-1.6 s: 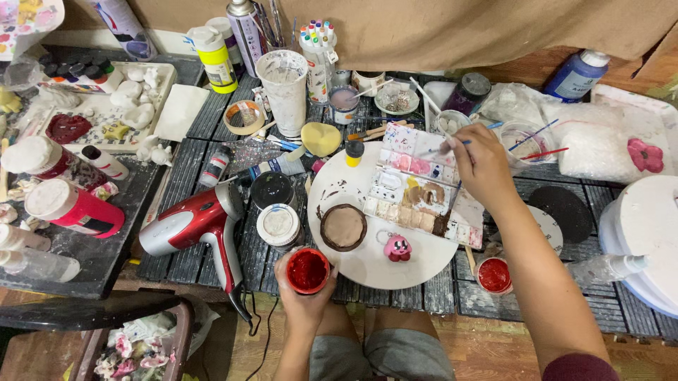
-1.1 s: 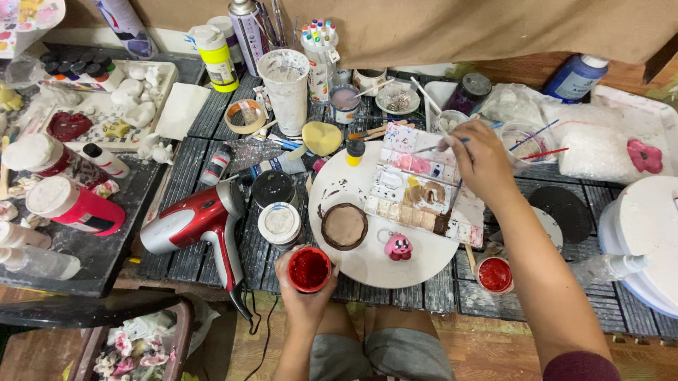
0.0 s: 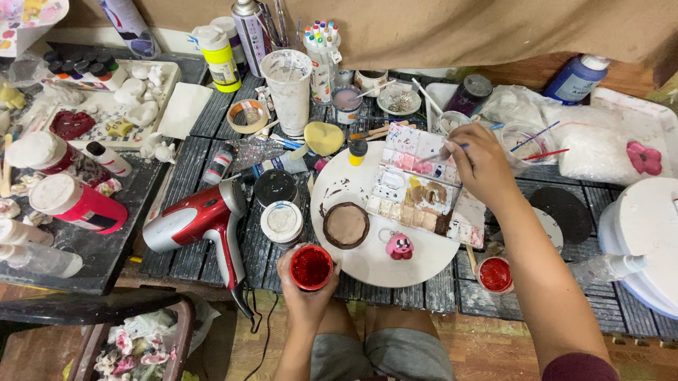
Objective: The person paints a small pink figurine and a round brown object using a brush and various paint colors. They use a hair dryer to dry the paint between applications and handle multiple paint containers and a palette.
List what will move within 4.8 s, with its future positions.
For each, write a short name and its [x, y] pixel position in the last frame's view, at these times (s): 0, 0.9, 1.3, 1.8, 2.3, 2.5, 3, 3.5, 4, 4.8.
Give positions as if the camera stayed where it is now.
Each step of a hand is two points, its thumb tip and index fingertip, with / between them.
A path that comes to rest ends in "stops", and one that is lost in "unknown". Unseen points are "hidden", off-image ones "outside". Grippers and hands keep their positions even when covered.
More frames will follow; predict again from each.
thin blue paintbrush: [447, 152] [447, 153] [457, 150] [489, 160] [452, 170] [449, 168] [458, 179] [463, 171] stops
left hand: [339, 268]/[297, 249] [339, 271]/[300, 249] [335, 268]/[294, 248] [328, 269]/[281, 258] [327, 271]/[278, 264] stops
right hand: [446, 148]/[446, 155] [450, 145]/[449, 150] [471, 143]/[465, 151] [512, 152]/[495, 161] [459, 170]/[455, 172] [458, 174]/[454, 168] [474, 195]/[462, 183] [473, 185]/[462, 177] [471, 183]/[458, 176] [474, 179]/[463, 175]

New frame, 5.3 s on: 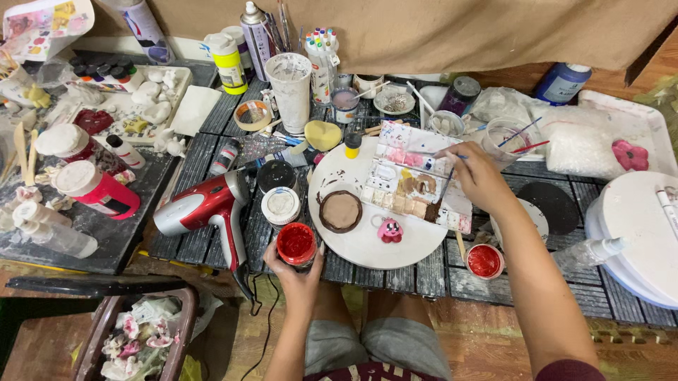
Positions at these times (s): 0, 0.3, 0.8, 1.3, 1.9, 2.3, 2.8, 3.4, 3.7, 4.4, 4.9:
red paint jar: [297, 246] [296, 247] [296, 244] [296, 244] [296, 244] [296, 244] [296, 245] [374, 295] [396, 319] [472, 281] [487, 276]
white jar lid with red paint inside: [484, 260] [484, 260] [484, 260] [484, 260] [484, 260] [484, 260] [485, 257] [426, 304] [431, 303] [508, 268] [517, 262]
thin blue paintbrush: [441, 155] [441, 157] [464, 151] [451, 160] [450, 173] [436, 173] stops
left hand: [320, 252]/[275, 241] [320, 252]/[274, 240] [334, 268]/[305, 275] [367, 261]/[357, 248] [366, 260]/[355, 244] [332, 266]/[304, 270] [320, 251]/[281, 238] [375, 318]/[364, 263] [402, 337]/[401, 274] [475, 316]/[465, 246] [482, 311]/[477, 266]
right hand: [454, 158]/[444, 157] [452, 157]/[443, 159] [479, 145]/[470, 150] [466, 162]/[466, 158] [470, 184]/[469, 172] [495, 263]/[528, 246] [466, 271]/[513, 257] [420, 346]/[431, 270] [421, 323]/[426, 271] [498, 271]/[500, 246] [506, 273]/[501, 246]

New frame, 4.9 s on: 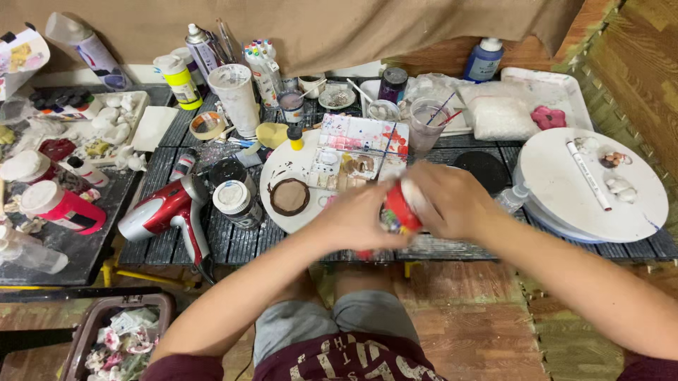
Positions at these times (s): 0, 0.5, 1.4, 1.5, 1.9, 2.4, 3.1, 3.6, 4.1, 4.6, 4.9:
red paint jar: [394, 213] [402, 248] [477, 138] [482, 130] [472, 129] [458, 135] stops
white jar lid with red paint inside: [417, 198] [448, 223] [493, 122] [496, 118] [494, 115] [474, 116] [465, 111] stops
small yellow paint bottle: [297, 142] [297, 142] [297, 142] [297, 142] [297, 142] [297, 142] [297, 142] [295, 136] [318, 144] [312, 143] [306, 142]
small black bottle cap: [295, 132] [295, 132] [295, 132] [295, 132] [295, 132] [295, 132] [295, 132] [302, 117] [323, 127] [319, 132] [314, 131]
left hand: [399, 247]/[398, 213] [424, 263]/[427, 232] [488, 167]/[469, 113] [487, 158]/[475, 103] [358, 163]/[367, 127] [293, 195]/[288, 166] [261, 164]/[257, 145] [269, 122]/[269, 124] [296, 121]/[313, 143] [282, 124]/[293, 147] [279, 122]/[294, 142]
right hand: [408, 207]/[406, 188] [445, 241]/[428, 183] [490, 111]/[484, 103] [494, 111]/[494, 105] [483, 112]/[504, 103] [473, 110]/[475, 99] [300, 137]/[289, 109] [281, 111]/[291, 118] [305, 132]/[306, 110] [311, 127]/[311, 113] [302, 129]/[302, 118]

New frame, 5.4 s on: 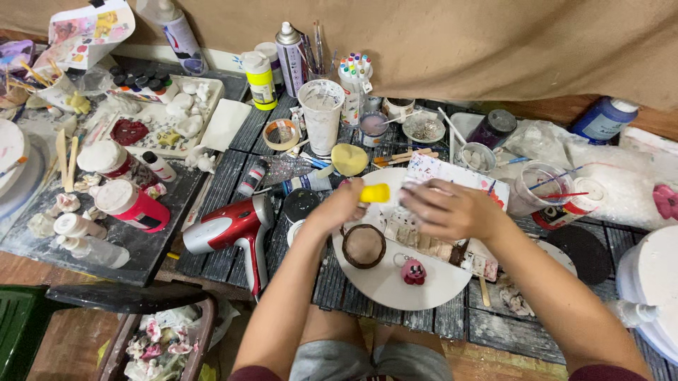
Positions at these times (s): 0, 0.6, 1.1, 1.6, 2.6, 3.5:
thin blue paintbrush: hidden hidden [468, 208] [475, 209] [568, 244] [449, 203]
small yellow paint bottle: [373, 194] [353, 193] [375, 184] [370, 187] [381, 200] [352, 200]
small black bottle cap: [408, 194] [385, 195] stops
left hand: [361, 180]/[366, 201] [338, 183]/[348, 206] [361, 173]/[366, 198] [359, 175]/[366, 192] [362, 189]/[384, 192] [333, 195]/[357, 197]
right hand: [418, 210]/[418, 206] [392, 203]/[382, 167] [488, 208]/[489, 200] [484, 218]/[486, 209] [570, 242]/[565, 246] [450, 203]/[454, 202]

